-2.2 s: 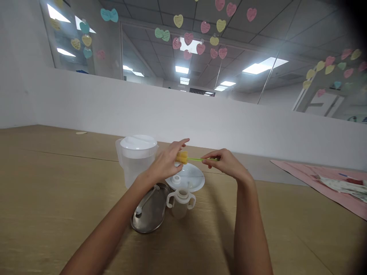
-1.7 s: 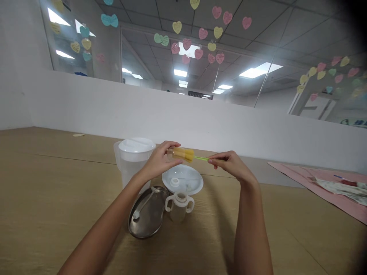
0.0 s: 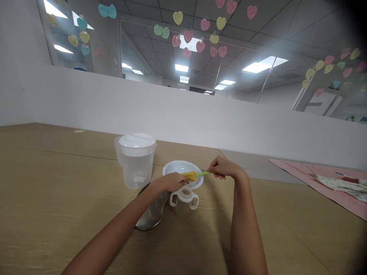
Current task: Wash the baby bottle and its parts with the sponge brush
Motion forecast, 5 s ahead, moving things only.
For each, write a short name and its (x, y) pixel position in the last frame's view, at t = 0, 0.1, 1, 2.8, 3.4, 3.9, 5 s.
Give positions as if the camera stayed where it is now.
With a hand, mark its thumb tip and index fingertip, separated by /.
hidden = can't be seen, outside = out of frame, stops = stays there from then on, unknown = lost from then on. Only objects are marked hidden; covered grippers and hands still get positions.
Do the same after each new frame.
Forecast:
yellow sponge brush with green handle: (197, 175) (197, 175) (193, 158) (185, 170) (190, 172) (192, 174) (196, 152)
white screw collar ring: (175, 177) (175, 177) (175, 177) (175, 177) hidden hidden (176, 148)
clear silicone nipple: hidden hidden (175, 157) (154, 203) stops
left hand: (186, 184)/(189, 186) (185, 184)/(190, 185) (176, 161)/(177, 156) (158, 199)/(161, 192) (177, 182)/(175, 181) (181, 180)/(178, 182) (176, 153)/(178, 141)
right hand: (209, 172)/(214, 176) (209, 172)/(216, 175) (210, 158)/(210, 163) (195, 166)/(194, 169) (203, 167)/(203, 170) (202, 169)/(202, 171) (216, 151)/(213, 152)

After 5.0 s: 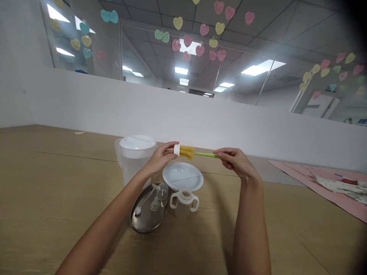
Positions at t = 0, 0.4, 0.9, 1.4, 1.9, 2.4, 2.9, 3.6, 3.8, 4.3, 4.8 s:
yellow sponge brush with green handle: (196, 154) (201, 153) (203, 150) (201, 152) (202, 151) (202, 158) (198, 159) (187, 158) (186, 157) (198, 158) (203, 166)
baby bottle with white handles: (184, 205) (184, 205) (184, 205) (184, 205) (186, 207) (180, 165) (174, 162) (171, 160) (171, 160) (172, 162) (178, 165)
white screw collar ring: (177, 150) (181, 152) (167, 171) (155, 204) stops
left hand: (177, 155)/(179, 143) (183, 159)/(185, 146) (168, 176)/(168, 169) (168, 200)/(168, 187) (186, 213)/(192, 196) (184, 175)/(186, 159) (177, 166)/(184, 154) (177, 166)/(180, 154) (178, 165)/(179, 153) (175, 167)/(179, 153) (185, 172)/(184, 152)
right hand: (216, 153)/(214, 154) (223, 148)/(220, 148) (224, 147)/(221, 146) (223, 148)/(220, 147) (223, 147)/(220, 147) (224, 149)/(221, 150) (216, 147)/(214, 148) (197, 149)/(195, 152) (198, 148)/(196, 151) (220, 147)/(217, 146) (214, 163)/(212, 164)

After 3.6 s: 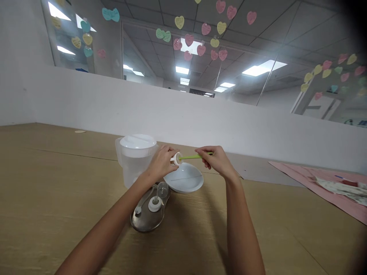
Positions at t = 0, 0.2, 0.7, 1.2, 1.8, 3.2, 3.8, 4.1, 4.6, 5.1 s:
yellow sponge brush with green handle: (187, 157) (186, 157) (198, 157) (203, 166) (207, 190) hidden (205, 190) stops
baby bottle with white handles: (171, 160) (171, 159) (172, 162) (178, 164) (191, 214) (188, 214) stops
weighted bottle straw: (145, 199) (145, 199) (145, 199) (145, 199) hidden hidden (173, 167) (180, 164) (185, 163) (185, 160)
thin wire straw brush: (185, 178) (185, 178) (185, 178) (185, 178) (185, 178) (184, 170) (195, 165) (214, 151) (200, 152) (193, 156)
left hand: (177, 165)/(180, 153) (178, 165)/(180, 153) (175, 166)/(179, 153) (185, 171)/(184, 152) (196, 220)/(204, 204) unknown
right hand: (198, 149)/(196, 152) (198, 148)/(196, 151) (220, 147)/(218, 146) (214, 163)/(212, 163) (207, 190)/(205, 190) (184, 164)/(183, 171) (199, 150)/(202, 163) (212, 135)/(212, 156) (193, 142)/(194, 159) (195, 142)/(195, 157)

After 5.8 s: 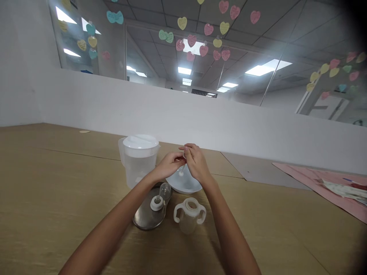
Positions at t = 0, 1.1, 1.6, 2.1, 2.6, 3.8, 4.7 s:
white screw collar ring: (157, 202) (157, 202) (157, 202) (157, 203) hidden (180, 159) (183, 153)
weighted bottle straw: (183, 161) (188, 161) (187, 162) (188, 159) (190, 156) (194, 202) (194, 202)
left hand: (189, 160)/(192, 161) (186, 162)/(190, 162) (185, 168)/(181, 168) (161, 199)/(160, 194) unknown
right hand: (187, 148)/(180, 150) (204, 163)/(203, 161) (186, 164)/(183, 162) (189, 184)/(186, 182) (189, 159)/(187, 161) (186, 157)/(182, 152) (186, 151)/(184, 147)

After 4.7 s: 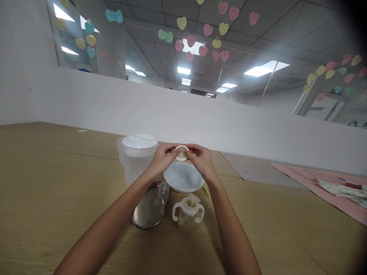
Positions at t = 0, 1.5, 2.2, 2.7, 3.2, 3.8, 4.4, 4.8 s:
left hand: (184, 148)/(186, 146) (179, 149)/(181, 145) (182, 149)/(182, 142) (183, 149)/(182, 142) (181, 147)/(182, 145) (179, 148)/(181, 146) (178, 149)/(179, 152) (180, 148)/(180, 144)

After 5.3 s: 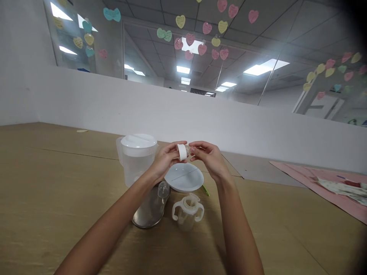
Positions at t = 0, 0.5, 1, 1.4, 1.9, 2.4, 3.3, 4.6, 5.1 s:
baby bottle with white handles: (188, 213) (188, 213) (183, 200) stops
clear bottle cap: (163, 189) (163, 189) (163, 189) (163, 189) (163, 189) (163, 189) (163, 189) (163, 189) (157, 186)
white screw collar ring: (182, 152) (197, 166) (191, 181) (187, 190) (187, 191) (187, 190) (187, 192) (185, 190) (185, 189)
clear silicone nipple: (189, 152) (199, 161) (193, 175) (187, 185) (188, 186) hidden hidden (185, 186) (186, 186)
left hand: (184, 153)/(188, 145) (193, 215)/(205, 200) (184, 204)/(189, 184) (182, 202)/(187, 183) (182, 202)/(188, 185) (181, 201)/(189, 187) (182, 205)/(191, 194) (176, 202)/(188, 181) (158, 188)/(161, 180)
right hand: (192, 148)/(189, 146) (203, 157)/(199, 152) (194, 172)/(187, 166) (190, 183)/(177, 174) (194, 180)/(178, 175) (189, 182)/(179, 169) (188, 184)/(184, 180) (185, 194)/(188, 185) (185, 196)/(195, 177)

